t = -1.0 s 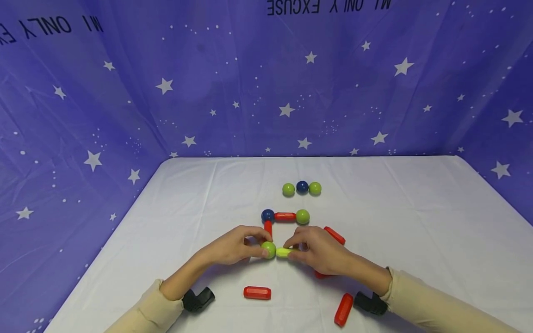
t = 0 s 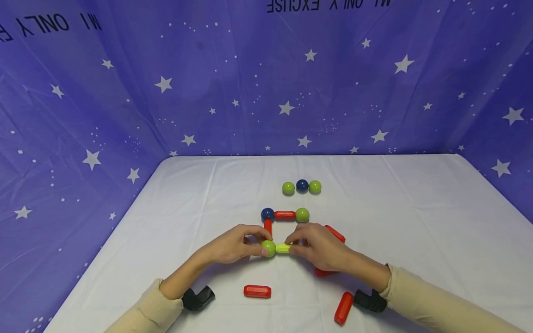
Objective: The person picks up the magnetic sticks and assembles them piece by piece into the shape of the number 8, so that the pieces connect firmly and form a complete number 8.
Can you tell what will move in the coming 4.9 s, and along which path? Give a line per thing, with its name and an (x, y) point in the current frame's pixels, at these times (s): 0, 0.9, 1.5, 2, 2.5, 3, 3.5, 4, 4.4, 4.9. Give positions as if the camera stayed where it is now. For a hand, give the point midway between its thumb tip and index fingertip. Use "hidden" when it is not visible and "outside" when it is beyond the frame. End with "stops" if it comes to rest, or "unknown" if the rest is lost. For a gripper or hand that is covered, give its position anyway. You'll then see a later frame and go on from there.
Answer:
right hand: (286, 251) (288, 251) (288, 251) (297, 233) (315, 203) (320, 186) (316, 186) stops

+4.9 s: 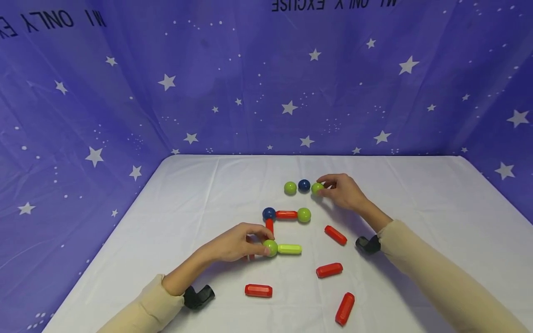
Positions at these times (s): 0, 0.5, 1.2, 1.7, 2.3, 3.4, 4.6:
green magnetic ball: (317, 189) (314, 201) (314, 232) (310, 245) stops
right hand: (317, 188) (313, 202) (314, 234) (310, 247) (309, 250) (324, 230) (332, 235)

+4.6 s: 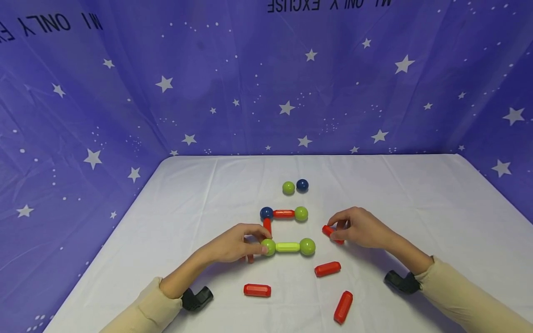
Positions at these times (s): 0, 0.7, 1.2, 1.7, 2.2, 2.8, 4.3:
red magnetic stick: (333, 235) (323, 231) (314, 227) (313, 227) (311, 233) (308, 231) (304, 230)
right hand: (329, 235) (321, 229) (311, 225) (308, 223) (304, 231) (301, 230) (297, 230)

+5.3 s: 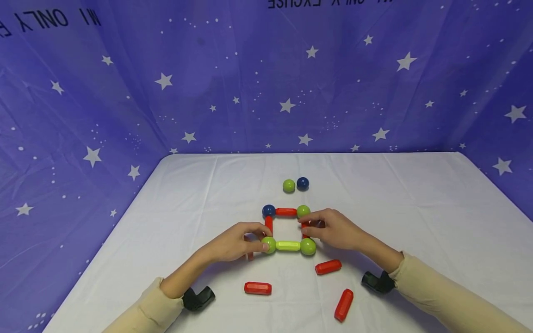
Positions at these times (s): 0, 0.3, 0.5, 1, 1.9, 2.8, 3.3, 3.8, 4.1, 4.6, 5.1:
red magnetic stick: (257, 288) (257, 288) (257, 288) (257, 288) (257, 288) (257, 287) (258, 274) (255, 261) (257, 261) (260, 261) (268, 265)
left hand: (269, 246) (268, 246) (269, 247) (270, 246) (265, 284) (261, 292) (262, 274) (260, 258) (260, 258) (261, 257) (270, 261)
right hand: (299, 230) (303, 235) (305, 244) (306, 250) stops

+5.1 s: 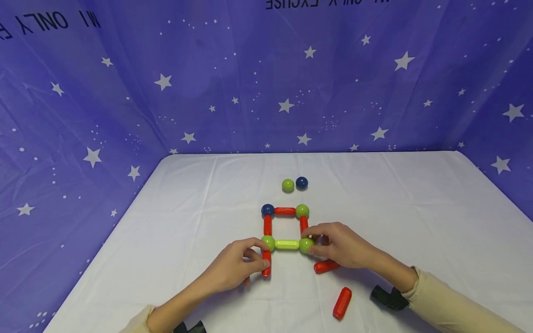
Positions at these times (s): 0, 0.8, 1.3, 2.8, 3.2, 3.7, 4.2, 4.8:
green magnetic ball: (288, 185) (288, 185) (288, 185) (288, 185) (289, 185) (289, 185) (286, 182) (278, 197)
left hand: (269, 260) (269, 261) (269, 262) (285, 182) (289, 185) (288, 184) (285, 182) (276, 197)

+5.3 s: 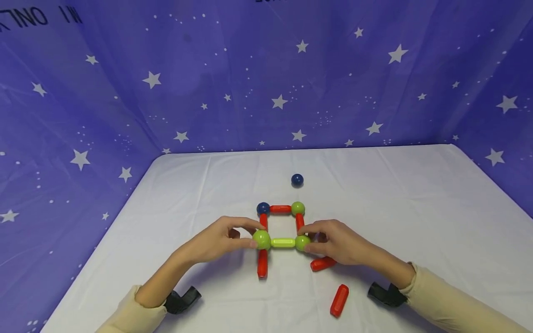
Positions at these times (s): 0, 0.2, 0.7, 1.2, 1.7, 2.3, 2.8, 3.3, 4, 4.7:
green magnetic ball: (261, 240) (258, 260) (259, 287) stops
left hand: (260, 239) (257, 259) (258, 288) (260, 289) stops
right hand: (301, 246) (301, 246) (301, 246) (301, 246) (300, 246) (301, 244) (324, 243) (323, 267) (318, 272) (319, 272)

